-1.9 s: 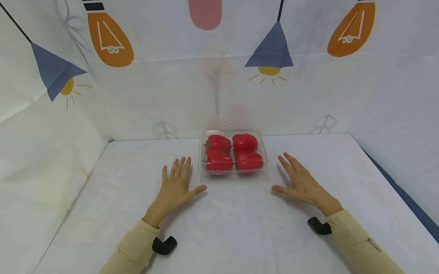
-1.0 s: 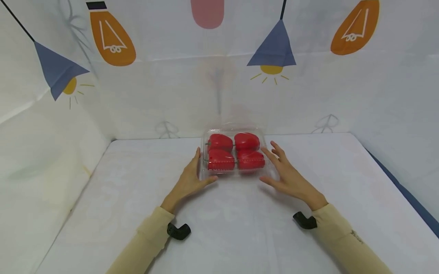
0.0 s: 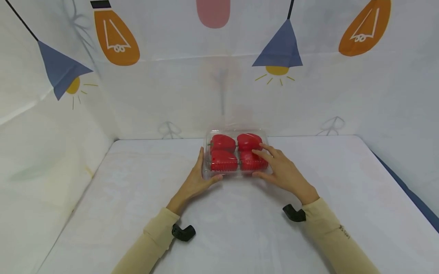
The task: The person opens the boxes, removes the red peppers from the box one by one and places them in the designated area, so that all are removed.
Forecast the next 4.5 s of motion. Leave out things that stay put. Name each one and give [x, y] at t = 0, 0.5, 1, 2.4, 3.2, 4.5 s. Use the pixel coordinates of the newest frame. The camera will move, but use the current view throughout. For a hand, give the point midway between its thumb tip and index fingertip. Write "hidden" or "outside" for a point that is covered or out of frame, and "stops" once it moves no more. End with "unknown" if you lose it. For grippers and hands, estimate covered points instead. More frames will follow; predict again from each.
clear plastic clamshell box lid: [237, 149] [237, 149] [238, 149] [237, 150] [238, 148] [240, 113]
right hand: [255, 165] [257, 165] [259, 166] [261, 164] [264, 164] [275, 115]

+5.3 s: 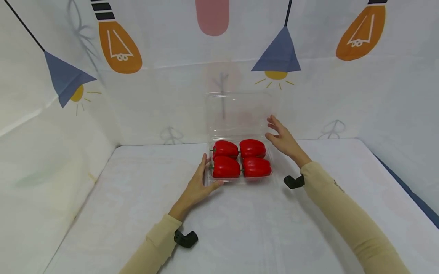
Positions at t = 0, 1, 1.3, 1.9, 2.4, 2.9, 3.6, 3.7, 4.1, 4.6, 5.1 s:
right hand: [270, 125] [266, 145] [263, 151] [253, 165] [252, 167] [256, 169] stops

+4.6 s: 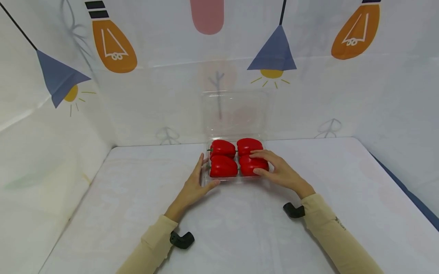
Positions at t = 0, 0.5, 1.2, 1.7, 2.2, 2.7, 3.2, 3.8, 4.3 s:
red bell pepper: [254, 165] [254, 165] [256, 164] [256, 163] [257, 162] [257, 161] [257, 160] [258, 156] [261, 153]
right hand: [254, 166] [254, 167] [256, 164] [256, 162] [259, 158] [260, 157] [262, 156] [263, 153] [266, 149]

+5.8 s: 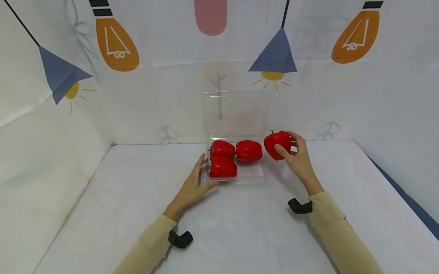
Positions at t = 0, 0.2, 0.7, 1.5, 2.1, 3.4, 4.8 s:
red bell pepper: [277, 145] [279, 145] [282, 147] [285, 150] [286, 151] hidden [282, 150]
right hand: [285, 139] [287, 139] [290, 141] [293, 143] [293, 145] unknown

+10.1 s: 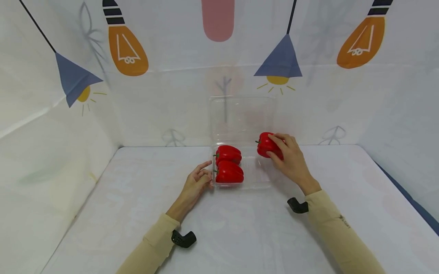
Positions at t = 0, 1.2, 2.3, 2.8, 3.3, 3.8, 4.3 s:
red bell pepper: [271, 145] [286, 143] [302, 141] [310, 143] [313, 145] [311, 149] [311, 151]
right hand: [270, 146] [290, 140] [311, 135] [321, 135] [326, 138] [325, 142] [323, 145]

